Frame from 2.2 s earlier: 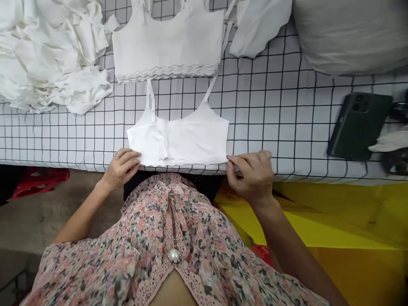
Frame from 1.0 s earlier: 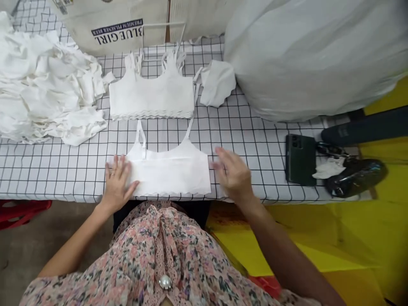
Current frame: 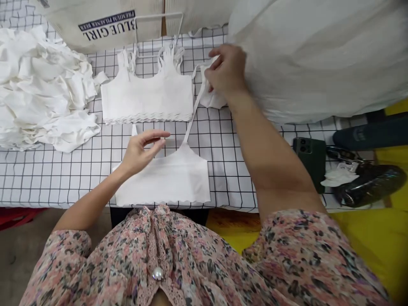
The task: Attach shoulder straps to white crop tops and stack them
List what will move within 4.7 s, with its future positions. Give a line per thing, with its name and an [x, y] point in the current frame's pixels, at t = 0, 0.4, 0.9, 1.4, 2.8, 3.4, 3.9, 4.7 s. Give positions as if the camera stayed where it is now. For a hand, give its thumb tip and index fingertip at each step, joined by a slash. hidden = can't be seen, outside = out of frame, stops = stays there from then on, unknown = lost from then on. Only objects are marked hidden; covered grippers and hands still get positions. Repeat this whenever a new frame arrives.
left hand: [167, 142]/[171, 137] [179, 140]/[183, 154] [179, 152]/[180, 153] [183, 161]/[180, 157] [173, 169]/[171, 168] [180, 171]/[180, 173] stops

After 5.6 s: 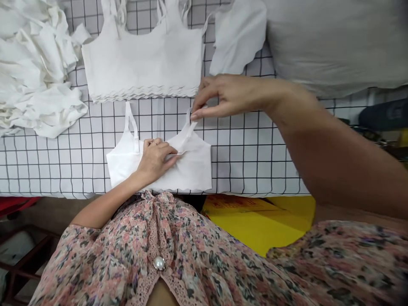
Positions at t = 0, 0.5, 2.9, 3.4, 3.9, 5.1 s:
white crop top: [238, 36] [238, 36] hidden [241, 149] [232, 92] hidden
left hand: [179, 155]/[176, 155] [172, 155]/[172, 143] unknown
right hand: [189, 117]/[197, 117] [188, 106]/[186, 101] unknown

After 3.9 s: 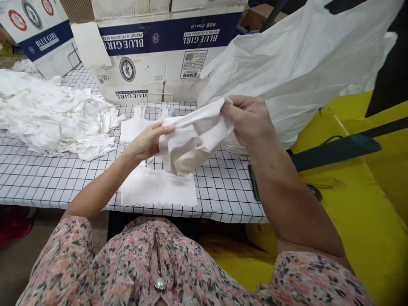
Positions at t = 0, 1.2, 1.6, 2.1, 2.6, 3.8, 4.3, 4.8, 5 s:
white crop top: [193, 139] [184, 109] [180, 125] [162, 135] [171, 113] [174, 76] [168, 84] [169, 119] [166, 141]
left hand: [178, 129]/[178, 130] [178, 57]/[162, 64] [180, 105]/[175, 101] [178, 102]/[166, 103] [135, 87]/[126, 79] [130, 66]/[122, 54] [134, 51]/[124, 56] [127, 103]/[124, 99] [130, 129]/[125, 129]
right hand: [207, 107]/[215, 108] [213, 137]/[213, 133] [202, 139]/[198, 131] [179, 118]/[182, 114] [209, 119]/[219, 116] unknown

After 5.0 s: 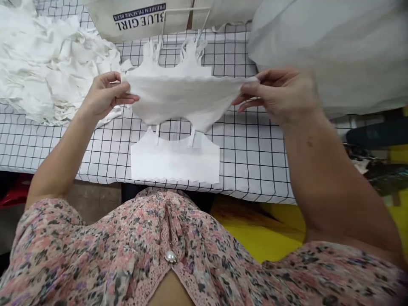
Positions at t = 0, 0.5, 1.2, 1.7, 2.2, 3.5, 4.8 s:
white crop top: [184, 99] [179, 147] [179, 160] [180, 161] [177, 162] [178, 162] [174, 162]
white crop top: [172, 71] [172, 71] [172, 71] [172, 71] [172, 71] [172, 71] [165, 85]
left hand: [132, 82]/[124, 82] [134, 157]/[141, 156] [130, 170]/[138, 172] [164, 173]/[160, 149] [164, 169]/[162, 149] [163, 169]/[162, 150] [132, 105]/[133, 100]
right hand: [240, 87]/[249, 86] [224, 156]/[217, 156] [223, 182]/[214, 173] [200, 183]/[213, 158] [169, 91]/[172, 94] [165, 116]/[168, 112] [194, 91]/[200, 93]

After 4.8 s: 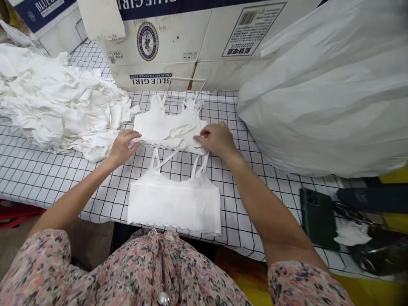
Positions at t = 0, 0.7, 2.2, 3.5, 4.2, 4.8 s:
left hand: [139, 143]/[141, 138] [136, 139]/[139, 138] [137, 133]/[136, 132] [156, 135]/[154, 118] [163, 134]/[159, 118] [172, 139]/[172, 121]
right hand: [196, 137]/[201, 139] [206, 139]/[209, 142] [201, 146]/[204, 146] [182, 144]/[189, 123] [190, 107]/[190, 107] [197, 86]/[202, 89]

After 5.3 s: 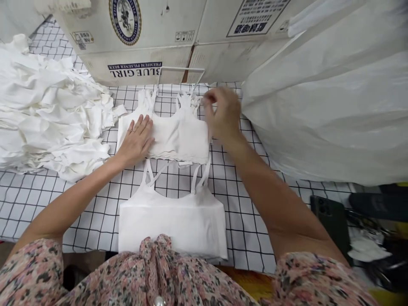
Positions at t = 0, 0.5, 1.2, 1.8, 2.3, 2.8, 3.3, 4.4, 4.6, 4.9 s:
white crop top: [172, 225] [172, 225] [178, 228] [176, 232] [173, 253] [174, 254] [175, 239] [177, 234] stops
left hand: [157, 140]/[158, 121] [163, 140]/[155, 117] [150, 220]/[158, 204] [156, 212]/[157, 191] [160, 181]/[167, 192] [163, 200]/[167, 196] [151, 220]/[148, 220] [133, 210]/[132, 203] [133, 211]/[134, 205] [136, 213]/[136, 207]
right hand: [194, 101]/[192, 100] [165, 140]/[176, 115] [161, 169]/[159, 167] [197, 145]/[200, 141] [160, 201]/[155, 200] [151, 214]/[158, 205] [156, 212]/[158, 198] [178, 176]/[181, 174] [180, 171]/[187, 166] [172, 182]/[179, 174]

